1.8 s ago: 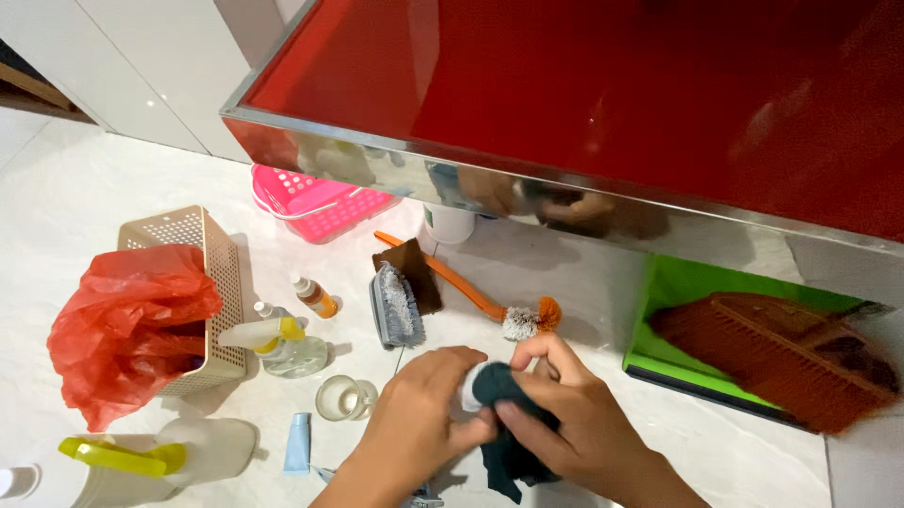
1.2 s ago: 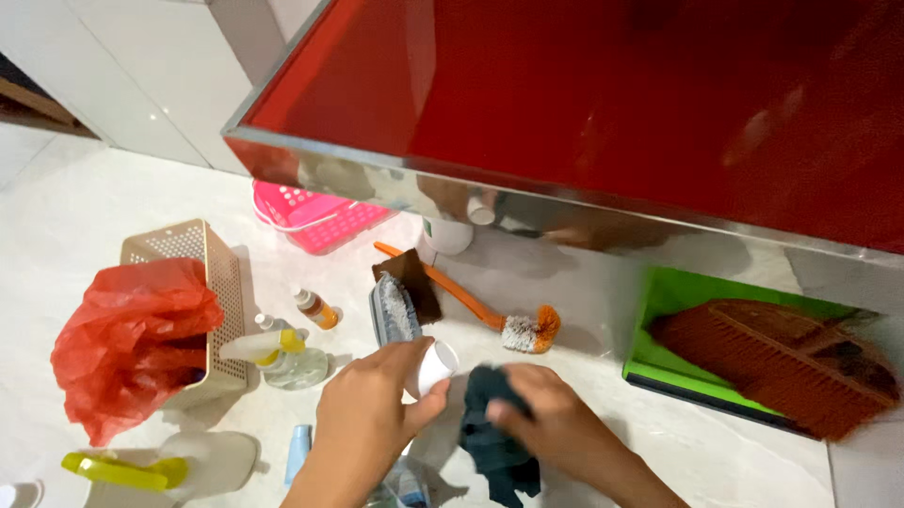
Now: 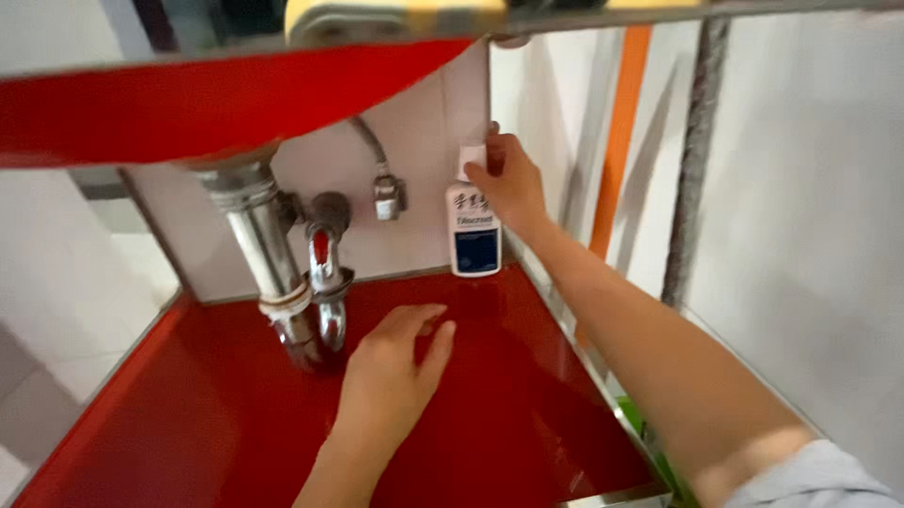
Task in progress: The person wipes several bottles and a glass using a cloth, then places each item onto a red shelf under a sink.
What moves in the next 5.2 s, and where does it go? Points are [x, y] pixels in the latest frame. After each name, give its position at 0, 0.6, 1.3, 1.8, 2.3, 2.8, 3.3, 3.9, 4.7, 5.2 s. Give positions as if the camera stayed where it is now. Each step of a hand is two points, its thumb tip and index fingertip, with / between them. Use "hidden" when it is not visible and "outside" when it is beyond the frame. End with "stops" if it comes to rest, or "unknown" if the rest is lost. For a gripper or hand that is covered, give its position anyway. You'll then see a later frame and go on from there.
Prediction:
white bottle with dark blue label: [475, 226] [383, 348] hidden hidden hidden hidden hidden hidden hidden hidden
left hand: [447, 327]/[438, 308] outside outside outside outside outside outside outside outside outside
right hand: [473, 168]/[491, 148] outside outside outside outside outside outside outside outside outside

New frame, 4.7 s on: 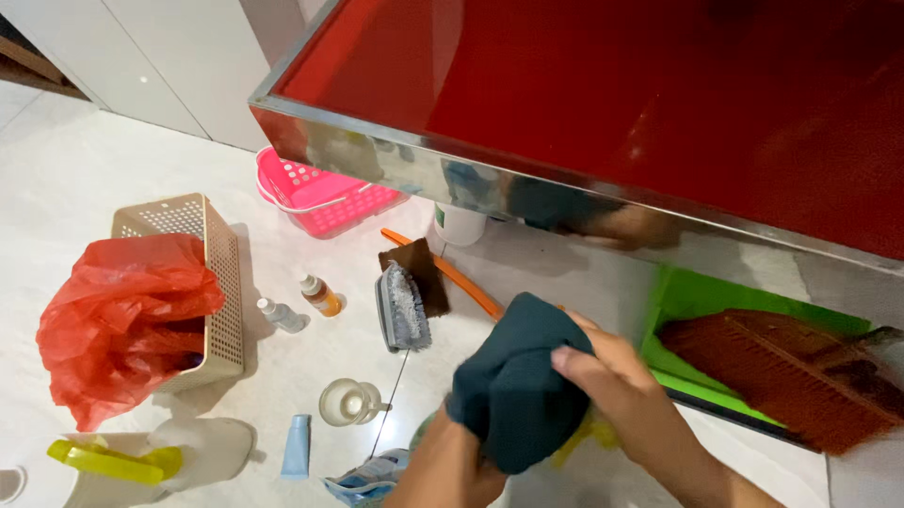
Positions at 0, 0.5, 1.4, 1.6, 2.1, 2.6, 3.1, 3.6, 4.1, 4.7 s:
dark green cloth: [520, 381] [644, 387] [457, 380] [533, 377] [600, 345] [547, 348] [547, 355] [543, 387] [498, 439] [562, 420]
clear spray bottle with yellow trigger and green label: [565, 446] [492, 376] [473, 472] [473, 438] [477, 436] [496, 411] [466, 376] [492, 390] [436, 351] [537, 389]
left hand: [504, 457]/[503, 379] [502, 391]/[473, 340] [484, 402]/[484, 366] [501, 403]/[485, 362] [510, 411]/[507, 375] [520, 420]/[496, 356] [476, 355]/[459, 322] [473, 360]/[478, 344] [430, 329]/[438, 318] [515, 367]/[521, 356]
right hand: [553, 356]/[535, 349] [652, 354]/[639, 349] [531, 426]/[495, 396] [572, 402]/[563, 393] [736, 302]/[713, 312] [535, 387]/[564, 403] [541, 416]/[540, 386] [480, 368]/[487, 349] [458, 449]/[457, 419] [520, 387]/[510, 366]

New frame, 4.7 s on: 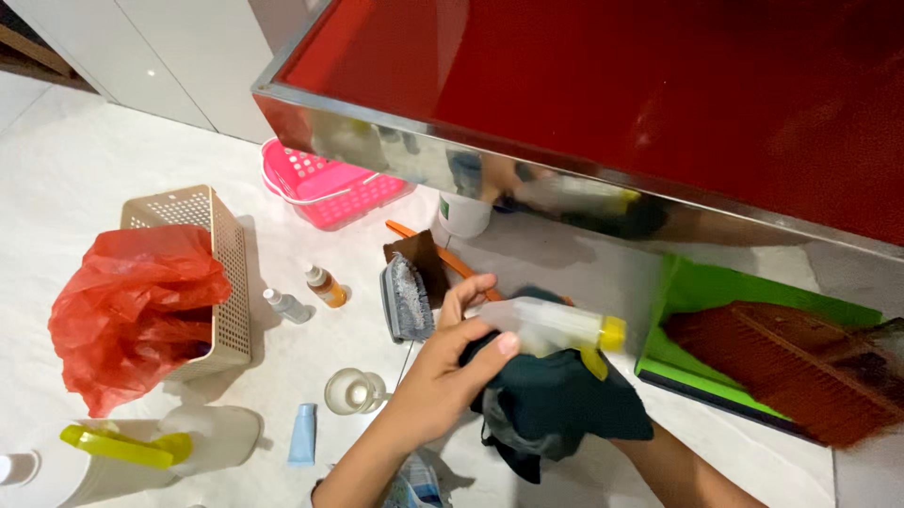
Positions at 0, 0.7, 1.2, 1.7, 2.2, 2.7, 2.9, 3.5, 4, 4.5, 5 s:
dark green cloth: [558, 399] [571, 355] [552, 381] [530, 385] [507, 403] [528, 290] [551, 298] [518, 432] [525, 427] hidden hidden
clear spray bottle with yellow trigger and green label: [534, 370] [543, 399] [521, 406] [446, 349] [467, 340] [493, 345] [504, 350] [498, 357] [488, 356] [653, 305] outside
left hand: [510, 346]/[517, 336] [509, 352]/[503, 294] [514, 359]/[521, 329] [385, 293]/[429, 274] [507, 340]/[482, 315] [519, 384]/[517, 329] [527, 365]/[499, 315] [527, 355]/[520, 317] [513, 355]/[507, 324] [728, 290]/[669, 194] outside
right hand: [516, 367]/[507, 348] [543, 329]/[525, 317] [527, 382]/[510, 379] [520, 371]/[498, 368] [519, 366]/[500, 369] [526, 317]/[548, 322] [553, 324]/[536, 317] [516, 398]/[498, 370] [522, 393]/[511, 393] [594, 382]/[649, 258] outside

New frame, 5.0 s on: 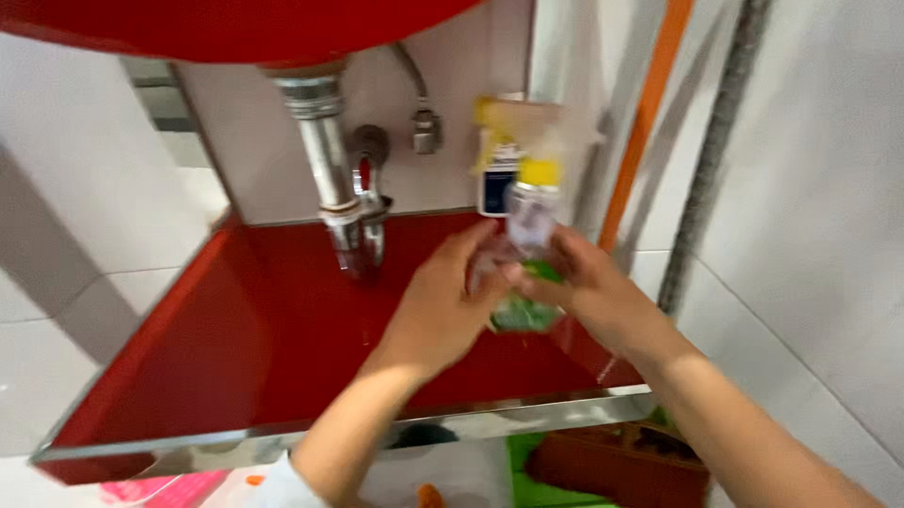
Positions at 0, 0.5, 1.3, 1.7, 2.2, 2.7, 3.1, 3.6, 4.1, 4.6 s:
clear spray bottle with yellow trigger and green label: [528, 247] [512, 183] [487, 228] hidden hidden hidden hidden hidden hidden hidden
left hand: [515, 274]/[490, 226] [506, 226]/[486, 175] [411, 352]/[416, 357] outside outside outside outside outside outside outside
right hand: [520, 283]/[516, 240] [509, 215]/[518, 175] outside unknown

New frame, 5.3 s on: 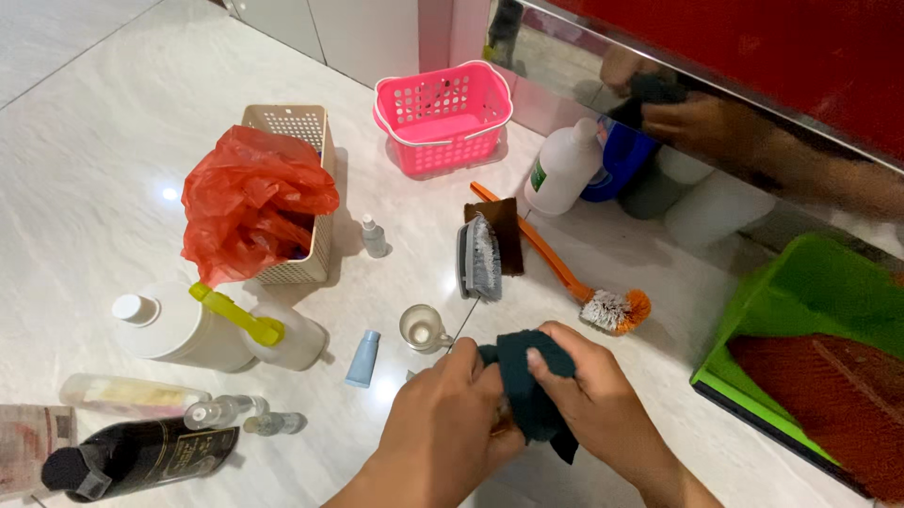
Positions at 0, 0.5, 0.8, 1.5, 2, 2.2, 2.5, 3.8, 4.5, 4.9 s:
dark green cloth: [534, 384] [565, 370] [554, 389] [529, 394] [531, 402] [527, 377] [568, 410] [555, 359] [562, 364] [592, 379]
small amber spray bottle: [501, 412] [520, 413] [506, 424] [486, 418] [491, 427] [506, 404] [424, 374] [508, 368] [541, 406] [532, 423]
left hand: [510, 447]/[497, 398] [524, 447]/[518, 398] [511, 451]/[507, 407] [500, 452]/[486, 407] [520, 458]/[494, 350] [519, 427]/[498, 318] [508, 396]/[547, 327] [534, 396]/[514, 342] [548, 448]/[544, 388] [538, 383]/[565, 376]
right hand: [527, 357]/[530, 358] [574, 340]/[555, 343] [553, 396]/[547, 390] [529, 425]/[504, 386] [511, 412]/[505, 383] [536, 380]/[527, 341] [561, 360]/[537, 369] [561, 342]/[513, 298] [589, 338]/[555, 372] [604, 350]/[525, 311]

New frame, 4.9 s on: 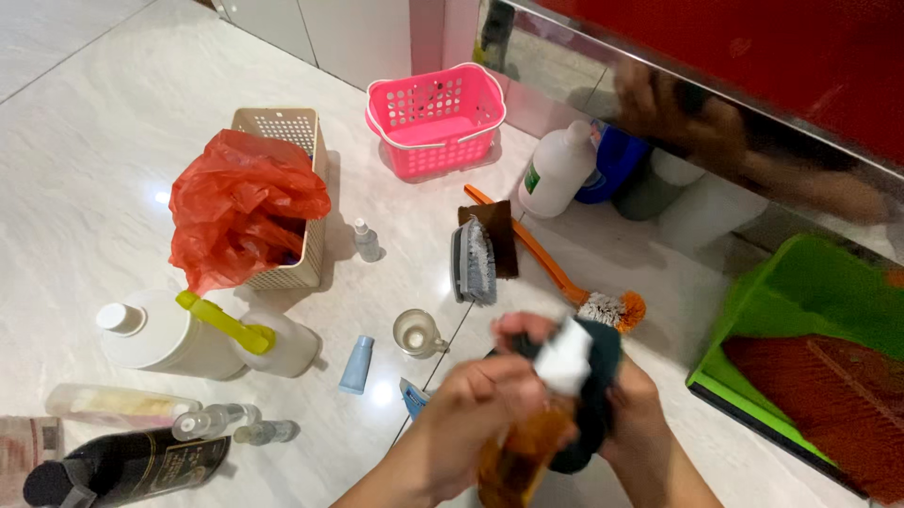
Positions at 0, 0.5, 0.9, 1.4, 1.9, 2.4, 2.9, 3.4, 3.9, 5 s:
dark green cloth: [590, 388] [614, 348] [585, 344] [599, 363] [614, 408] [727, 470] [584, 368] hidden hidden hidden
small amber spray bottle: [530, 430] [554, 348] [583, 258] [610, 269] [637, 311] [705, 400] [762, 405] outside outside outside
left hand: [535, 391]/[562, 382] [574, 346]/[568, 309] [566, 243]/[607, 249] [583, 251]/[616, 230] [702, 287]/[692, 276] [726, 286]/[717, 335] [812, 398]/[788, 384] outside outside outside
right hand: [602, 358]/[521, 317] [621, 299]/[571, 271] [589, 318]/[620, 224] [611, 306]/[618, 281] [663, 328]/[623, 304] [757, 422]/[663, 426] [673, 336]/[626, 338] outside outside outside

